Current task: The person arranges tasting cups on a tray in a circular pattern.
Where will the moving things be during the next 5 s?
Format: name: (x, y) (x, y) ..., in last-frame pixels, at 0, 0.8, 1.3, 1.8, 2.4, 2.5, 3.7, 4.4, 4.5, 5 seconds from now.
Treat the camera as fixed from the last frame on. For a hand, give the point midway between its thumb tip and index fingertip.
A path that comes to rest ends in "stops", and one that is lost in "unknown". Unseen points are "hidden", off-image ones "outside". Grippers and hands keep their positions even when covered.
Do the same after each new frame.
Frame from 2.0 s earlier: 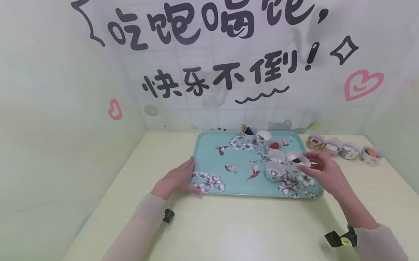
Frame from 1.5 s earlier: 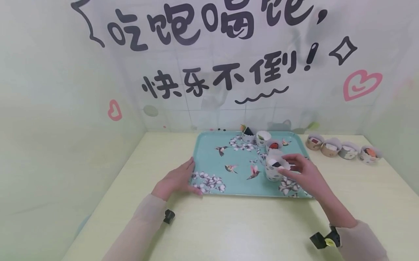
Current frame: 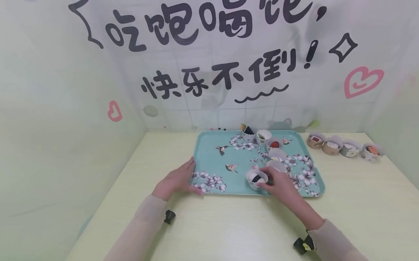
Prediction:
right hand: (253, 177) (260, 176) (274, 168) (292, 160) (326, 148) (332, 146) (380, 148) (368, 152) stops

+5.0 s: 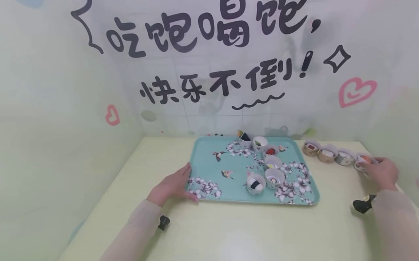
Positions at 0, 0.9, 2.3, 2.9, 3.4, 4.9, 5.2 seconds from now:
paper cup with orange sushi: (365, 162) (365, 164) (345, 159) (322, 155) (299, 152) (251, 158) (245, 162)
right hand: (362, 161) (364, 162) (342, 158) (316, 152) (292, 150) (244, 156) (238, 160)

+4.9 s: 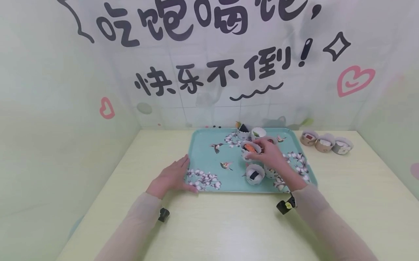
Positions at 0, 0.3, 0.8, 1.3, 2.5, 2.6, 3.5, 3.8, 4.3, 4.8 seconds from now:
paper cup with orange sushi: (250, 150) (244, 154) (240, 165) (239, 168) stops
right hand: (243, 148) (237, 153) (232, 163) (231, 167) (246, 153) (250, 152) (278, 146) (288, 142) (307, 137) (325, 131)

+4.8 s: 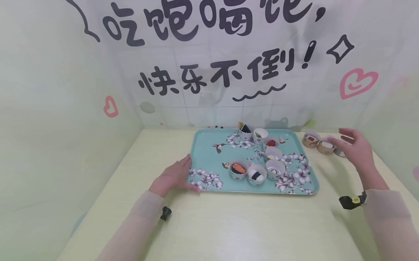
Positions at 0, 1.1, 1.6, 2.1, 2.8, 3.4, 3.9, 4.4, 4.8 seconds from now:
gray paper cup with white sushi: (340, 150) (340, 150) (340, 150) (345, 147) (345, 148) (348, 147) (334, 141) (312, 139) (299, 139)
right hand: (327, 133) (354, 133) (345, 141) (344, 146) (344, 147) (348, 146) (329, 140) (310, 137) (297, 137)

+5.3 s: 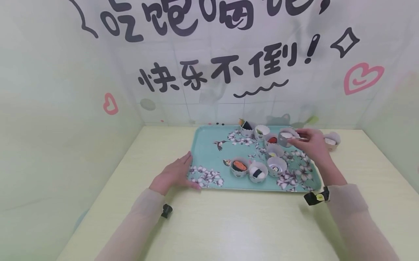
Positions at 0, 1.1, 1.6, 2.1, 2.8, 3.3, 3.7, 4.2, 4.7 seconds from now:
gray paper cup with white sushi: (287, 137) (256, 141) (243, 144) (232, 147) (227, 154) stops
right hand: (284, 135) (253, 139) (240, 142) (230, 145) (223, 151) (223, 153) (223, 152) (227, 149) (238, 146)

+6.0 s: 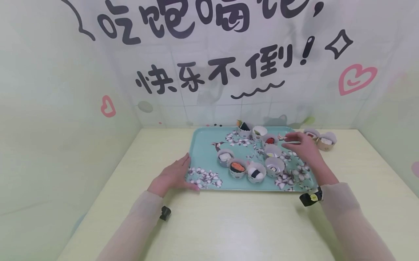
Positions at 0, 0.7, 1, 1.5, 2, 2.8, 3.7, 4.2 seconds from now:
right hand: (277, 140) (302, 139) (314, 135) (327, 131) (332, 131) (330, 136) (326, 138) (325, 138)

